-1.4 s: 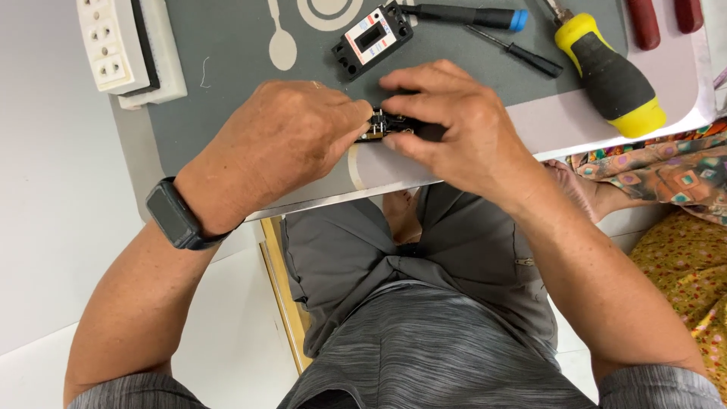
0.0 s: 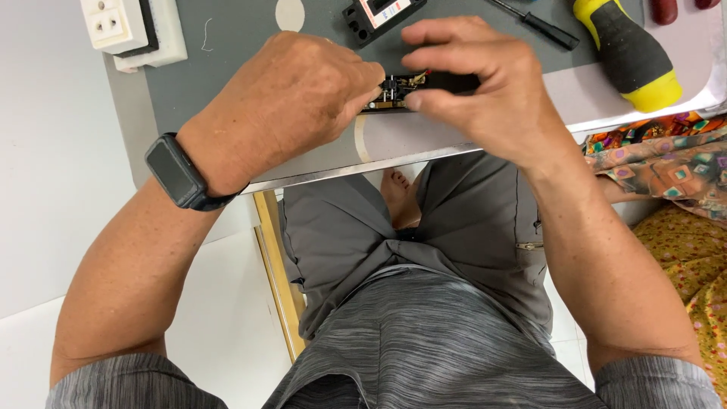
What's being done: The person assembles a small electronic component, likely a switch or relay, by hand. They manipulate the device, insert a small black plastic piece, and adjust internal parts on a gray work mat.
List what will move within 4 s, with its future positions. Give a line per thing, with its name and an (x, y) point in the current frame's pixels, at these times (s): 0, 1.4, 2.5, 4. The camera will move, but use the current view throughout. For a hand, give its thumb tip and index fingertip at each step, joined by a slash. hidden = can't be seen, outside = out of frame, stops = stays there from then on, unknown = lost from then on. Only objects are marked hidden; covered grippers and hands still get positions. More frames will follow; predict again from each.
left hand: (362, 74)/(330, 105) (349, 77)/(331, 108) (371, 80)/(372, 88) (372, 82)/(372, 95)
right hand: (404, 97)/(406, 62) (387, 112)/(388, 70) (385, 87)/(383, 77) (384, 108)/(389, 74)

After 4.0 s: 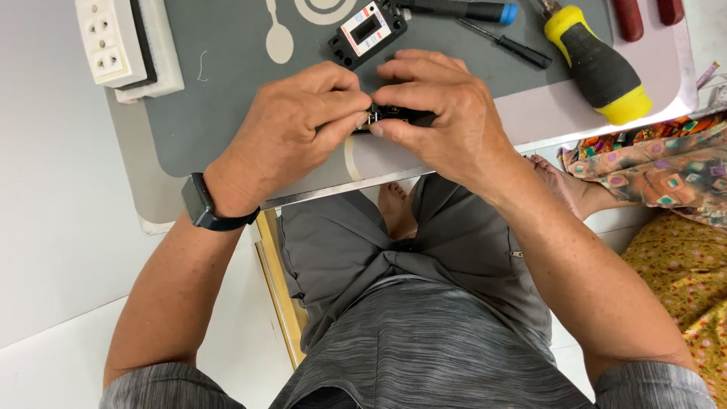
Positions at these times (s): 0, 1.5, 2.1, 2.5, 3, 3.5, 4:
black switch cover with white label: (367, 32) (367, 32) (367, 32) (367, 32) (351, 18) (358, 108) (277, 86)
left hand: (357, 106)/(358, 118) (357, 106)/(360, 121) (365, 113)/(370, 108) (336, 60)/(338, 20) (334, 46)/(348, 6) (342, 134)/(354, 79) (277, 105)/(271, 70)

